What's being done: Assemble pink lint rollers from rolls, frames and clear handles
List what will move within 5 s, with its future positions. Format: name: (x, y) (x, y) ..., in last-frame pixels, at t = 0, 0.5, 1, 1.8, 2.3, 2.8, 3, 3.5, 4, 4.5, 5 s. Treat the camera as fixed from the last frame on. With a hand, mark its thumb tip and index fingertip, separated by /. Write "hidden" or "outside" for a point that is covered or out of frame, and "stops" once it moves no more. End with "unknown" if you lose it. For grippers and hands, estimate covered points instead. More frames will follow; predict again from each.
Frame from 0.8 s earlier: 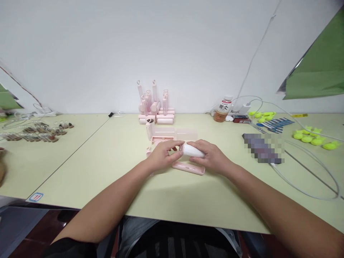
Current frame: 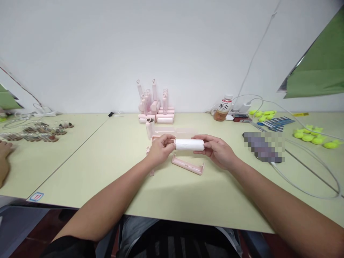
white lint roll: (190, 145) (188, 147) (190, 147) (186, 147) (183, 142) (210, 129) (213, 127) (208, 128) stops
pink roller frame: (188, 166) (188, 166) (188, 166) (188, 166) (188, 166) (188, 166) (188, 166) (188, 166) (188, 166) (184, 150) (190, 140)
round pink end cap: (175, 144) (172, 146) (174, 154) (175, 155) (175, 155) (175, 155) (175, 155) (176, 155) (178, 154) stops
round pink end cap: (204, 145) (203, 147) (204, 147) (198, 148) (195, 155) (189, 155) stops
left hand: (175, 145)/(176, 140) (171, 142)/(174, 138) (169, 148)/(172, 145) (176, 141)/(175, 147) (174, 138)/(169, 146) (178, 141)/(179, 144) (177, 144)/(178, 147) (172, 152)/(178, 154) (179, 152)/(180, 154) (175, 149)/(174, 150) (178, 155)/(176, 158)
right hand: (202, 144)/(195, 139) (198, 147)/(194, 142) (200, 147)/(196, 144) (195, 147)/(194, 144) (195, 153)/(190, 145) (213, 127)/(215, 124) (211, 124)/(216, 122) (197, 144)/(193, 142) (192, 154)/(180, 154) (191, 151)/(190, 145) (203, 141)/(201, 136)

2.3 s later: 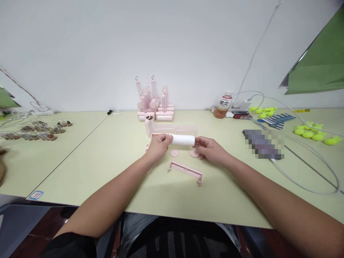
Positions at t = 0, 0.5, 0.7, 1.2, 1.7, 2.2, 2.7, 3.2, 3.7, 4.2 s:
white lint roll: (183, 140) (210, 126) (213, 124) (207, 125) stops
pink roller frame: (186, 171) (186, 171) (186, 171) (186, 171) (186, 171) (185, 147) (189, 138) stops
round pink end cap: (175, 153) (175, 153) (175, 153) (176, 153) (178, 152) (179, 151) (179, 151) (180, 149) (180, 145) (181, 143)
round pink end cap: (195, 153) (189, 153) (189, 153) (189, 153) (189, 153) (189, 153) (189, 153) (189, 153) (190, 148) (192, 144)
left hand: (174, 136)/(169, 143) (178, 139)/(179, 142) (177, 141)/(178, 145) (172, 150)/(178, 152) (178, 149)/(180, 151) (175, 147)/(174, 148) (178, 153)/(175, 156) (180, 157)/(176, 156) (183, 157)/(178, 150) (184, 155)/(179, 148)
right hand: (195, 150)/(189, 143) (213, 124)/(215, 122) (211, 122)/(216, 119) (197, 141)/(193, 140) (192, 152)/(179, 152) (191, 149)/(190, 143) (203, 138)/(201, 134) (197, 140)/(196, 137) (192, 150)/(191, 151) (194, 147)/(195, 148)

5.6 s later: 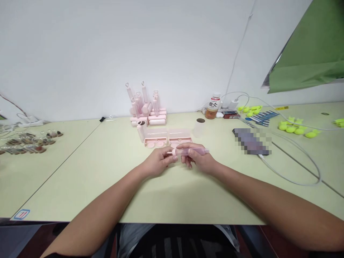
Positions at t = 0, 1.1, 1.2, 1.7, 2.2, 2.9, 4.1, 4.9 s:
clear roller handle: (192, 151) (208, 132) (207, 130) (200, 129) stops
pink hanging loop cap: (173, 153) (175, 158) (175, 157) (177, 158) (177, 158) (204, 138) hidden hidden
left hand: (181, 157)/(179, 158) (180, 157)/(179, 168) (180, 156)/(178, 167) (182, 160)/(178, 168) (182, 160)/(176, 169) (184, 164)/(180, 167) (182, 166)/(181, 168) (182, 167)/(182, 168)
right hand: (187, 149)/(176, 149) (203, 137)/(207, 140) (203, 136)/(205, 139) (197, 134)/(199, 136) (199, 140)/(203, 142) (205, 141)/(203, 141) (182, 137)/(182, 132) (181, 142)/(181, 136)

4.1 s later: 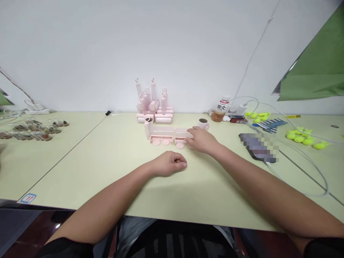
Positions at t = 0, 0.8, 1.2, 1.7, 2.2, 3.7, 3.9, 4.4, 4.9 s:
pink roller frame with clear handle: hidden hidden hidden hidden hidden (163, 101) (163, 102) (182, 120) (166, 136)
clear roller cover: hidden hidden hidden hidden hidden hidden hidden (200, 130) (184, 142)
white lint roll: hidden hidden hidden hidden hidden hidden hidden (198, 129) (182, 141)
left hand: (187, 166)/(185, 168) (187, 167)/(186, 168) (186, 168)/(186, 170) (186, 168)/(185, 171) (186, 168)/(179, 172) (165, 99)/(161, 94) (164, 102)/(164, 100) (169, 102)/(162, 100) (173, 139)/(170, 142)
right hand: (187, 137)/(187, 132) (186, 142)/(186, 136) (182, 157)/(180, 154) (181, 156)/(179, 147) (184, 159)/(182, 164) (180, 162)/(176, 161) (180, 162)/(176, 162) (188, 140)/(189, 131) (173, 149)/(174, 141)

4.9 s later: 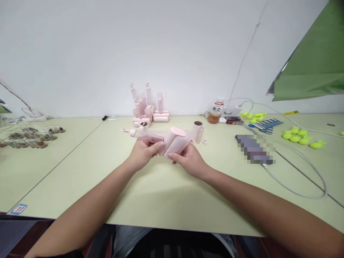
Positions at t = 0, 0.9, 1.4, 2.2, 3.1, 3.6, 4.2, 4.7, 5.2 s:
pink roller frame with clear handle: (160, 140) (144, 131) (181, 147) (173, 160) (178, 143) (186, 163) (186, 173) stops
clear roller cover: (178, 146) (171, 150) hidden hidden (172, 149) stops
white lint roll: (177, 145) (158, 131) (197, 143) (188, 155) (201, 143) (205, 135) (193, 142) (188, 152) (189, 155)
round pink end cap: hidden hidden hidden hidden (200, 130) (205, 122) (183, 133) (175, 148) (174, 152)
left hand: (167, 144)/(165, 146) (147, 128)/(145, 140) (178, 160)/(177, 158) (180, 155)/(181, 145) (189, 149)/(181, 133) (191, 168)/(189, 158) (200, 201)/(190, 176) (179, 155)/(175, 146) (181, 162)/(174, 149)
right hand: (167, 154)/(169, 145) (175, 156)/(174, 145) (190, 144)/(189, 145) (183, 163)/(184, 151) (193, 152)/(198, 143) (200, 141)/(201, 137) (188, 150)/(189, 139) (186, 163)/(179, 147) (186, 164)/(181, 155)

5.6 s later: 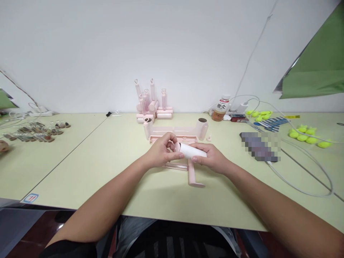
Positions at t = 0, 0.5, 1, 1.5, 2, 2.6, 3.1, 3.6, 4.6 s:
pink roller frame with clear handle: (188, 169) (188, 169) (188, 169) (188, 169) (188, 169) (188, 169) (188, 169) (188, 169) (182, 174)
white lint roll: (192, 151) (199, 137) (201, 140) (202, 140) (208, 134) (199, 144) stops
round pink end cap: (177, 147) (174, 148) (178, 151) (178, 151) (179, 150) (173, 155) (174, 156) (164, 152) (161, 159)
round pink end cap: hidden (195, 151) (188, 147) (186, 147) (187, 145) (175, 158) stops
left hand: (185, 156)/(176, 145) (183, 152)/(178, 150) (191, 153)/(190, 149) (188, 151)/(189, 147) (190, 148)/(187, 143) (176, 160)/(176, 158) (176, 162)/(181, 154) (166, 157)/(167, 155) (164, 153)/(168, 154)
right hand: (190, 158)/(185, 150) (199, 138)/(195, 139) (197, 141)/(190, 139) (196, 142)/(192, 139) (202, 135)/(202, 131) (197, 150)/(196, 142) (198, 145)/(198, 136) (211, 133)/(213, 128) (181, 176)/(176, 167)

